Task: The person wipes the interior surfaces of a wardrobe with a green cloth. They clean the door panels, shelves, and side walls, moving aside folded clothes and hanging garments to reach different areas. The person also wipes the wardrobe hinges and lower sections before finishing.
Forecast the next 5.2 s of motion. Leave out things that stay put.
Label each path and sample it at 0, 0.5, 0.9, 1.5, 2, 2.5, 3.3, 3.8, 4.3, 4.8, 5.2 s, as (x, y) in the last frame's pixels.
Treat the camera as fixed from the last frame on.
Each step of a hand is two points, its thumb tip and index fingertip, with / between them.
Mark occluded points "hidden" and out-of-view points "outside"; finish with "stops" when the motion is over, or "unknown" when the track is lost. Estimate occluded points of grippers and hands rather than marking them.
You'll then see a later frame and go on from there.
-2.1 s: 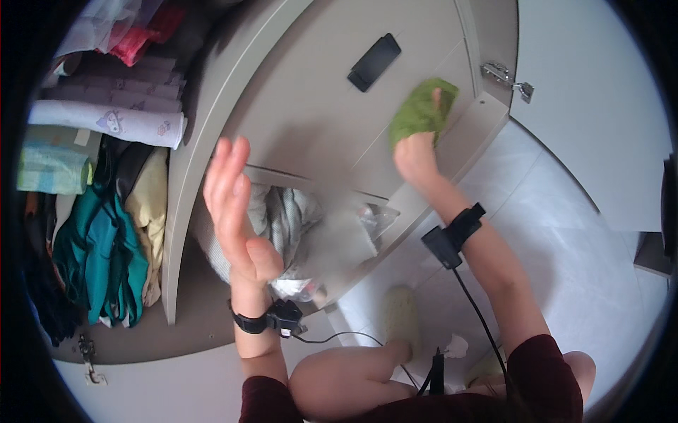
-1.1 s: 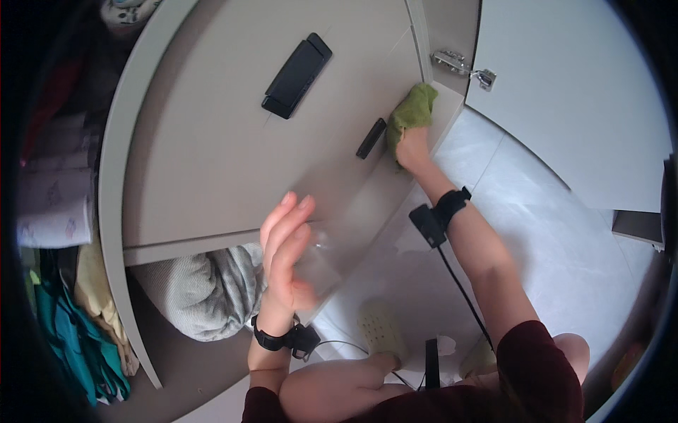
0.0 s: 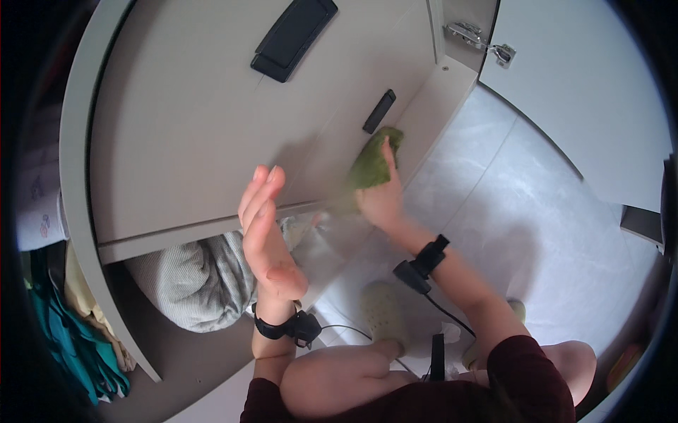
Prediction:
green cleaning cloth: (374, 161) (440, 95) (373, 184) (415, 125) (439, 93) (483, 138) (470, 143) (461, 34) (491, 62) (458, 42) (444, 86)
left hand: (276, 292)/(260, 197) (305, 258)/(327, 176) (331, 266)/(343, 186) (382, 225)/(390, 196) (389, 217)/(419, 190) (413, 193)/(416, 155) (407, 145)/(401, 134) (412, 162)/(410, 137) (419, 175)/(423, 154) (414, 175)/(419, 153) (378, 179)/(387, 160)
right hand: (356, 184)/(360, 160) (431, 98)/(442, 81) (361, 221)/(360, 205) (410, 145)/(410, 120) (438, 92)/(446, 74) (512, 139)/(486, 118) (511, 143)/(501, 121) (450, 56)/(444, 45) (499, 97)/(495, 88) (449, 70)/(452, 58) (421, 99)/(439, 82)

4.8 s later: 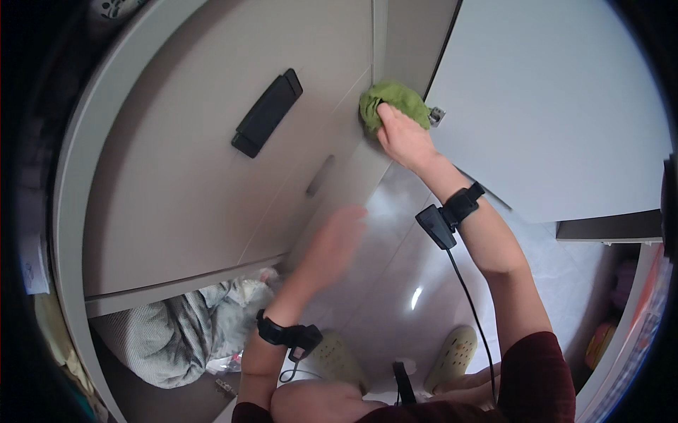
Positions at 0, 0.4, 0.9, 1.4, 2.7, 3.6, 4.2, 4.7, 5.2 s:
green cleaning cloth: (392, 106) (376, 144) (374, 158) (354, 195) (349, 235) (361, 163) (369, 150) (367, 171) (394, 144)
left hand: (354, 228)/(357, 208) (322, 233)/(329, 216) (312, 231)/(317, 217) (304, 285)/(309, 272) (292, 300)/(292, 286) (309, 279)/(312, 268) (328, 263)/(333, 250) (333, 263)/(338, 251) (328, 266)/(331, 255)
right hand: (383, 132)/(386, 120) (356, 157)/(372, 141) (368, 158)/(387, 150) (336, 206)/(362, 199) (353, 237)/(353, 226) (349, 175)/(355, 154) (361, 162)/(362, 140) (357, 188)/(368, 161) (381, 143)/(407, 136)

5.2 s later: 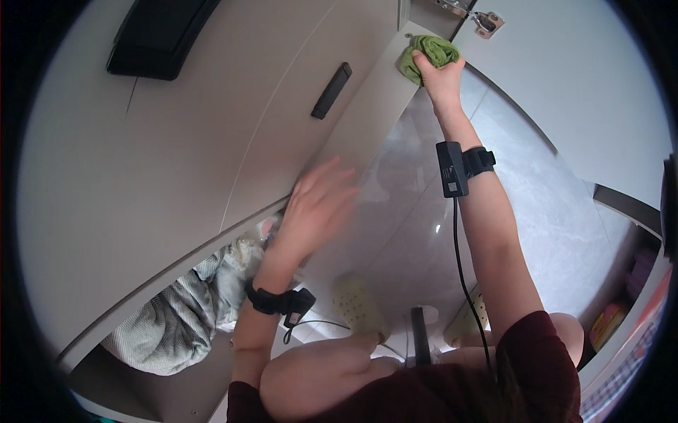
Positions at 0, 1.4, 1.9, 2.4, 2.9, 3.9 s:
green cleaning cloth: (427, 56) (417, 178) (538, 358) hidden hidden hidden
left hand: (347, 205)/(352, 192) (298, 254)/(304, 238) (264, 391)/(275, 375) unknown
right hand: (411, 53)/(443, 48) (455, 179)/(410, 157) (501, 420)/(559, 370) unknown

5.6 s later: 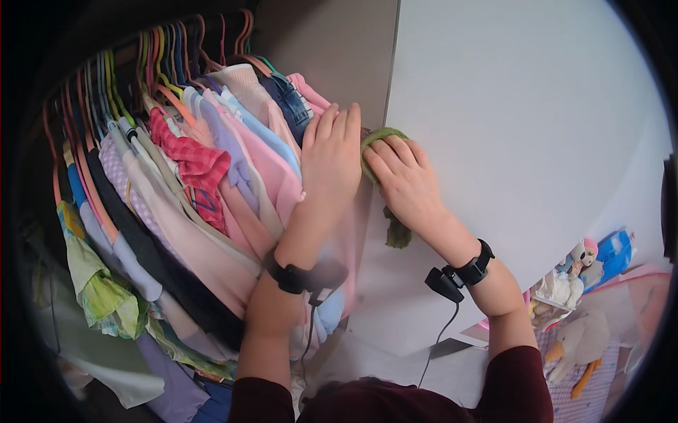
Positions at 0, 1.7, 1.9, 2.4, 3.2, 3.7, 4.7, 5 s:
green cleaning cloth: (388, 174) (375, 243) (384, 275) (316, 351) outside hidden hidden hidden
bunch of pink and blue clothes on hangers: (281, 164) (297, 173) (268, 330) stops
left hand: (350, 138)/(354, 106) (356, 174)/(365, 152) (362, 247)/(363, 236) (287, 355)/(278, 348) unknown
right hand: (385, 169)/(371, 144) (389, 234)/(379, 222) (395, 245)/(380, 240) (358, 322)/(352, 318) unknown

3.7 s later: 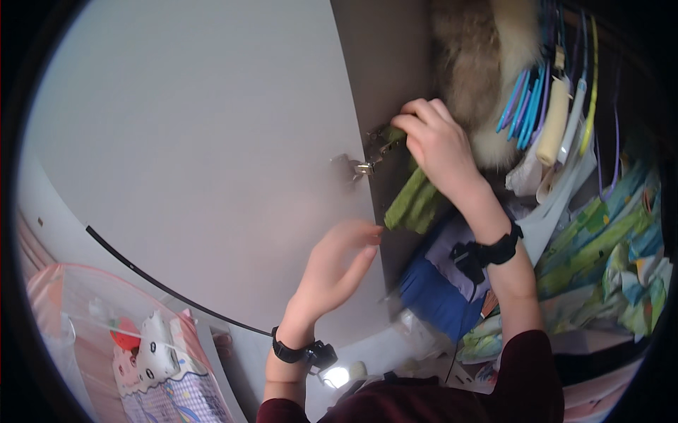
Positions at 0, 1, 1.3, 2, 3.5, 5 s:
green cleaning cloth: (414, 188) (374, 213) (374, 210) (401, 212) (385, 194) (404, 6)
right hand: (409, 137)/(395, 124) (372, 215)/(359, 203) (376, 210)/(364, 194) (406, 185)/(403, 163) (395, 162)/(376, 147) outside

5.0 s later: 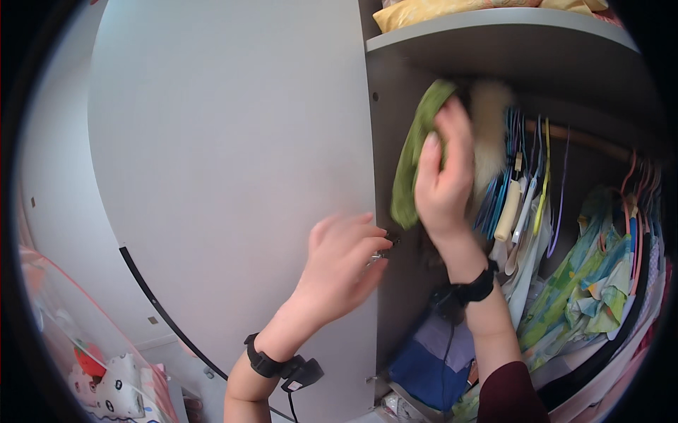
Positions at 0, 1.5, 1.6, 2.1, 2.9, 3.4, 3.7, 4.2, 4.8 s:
left hand: (375, 263)/(387, 245) (634, 281)/(657, 243) unknown

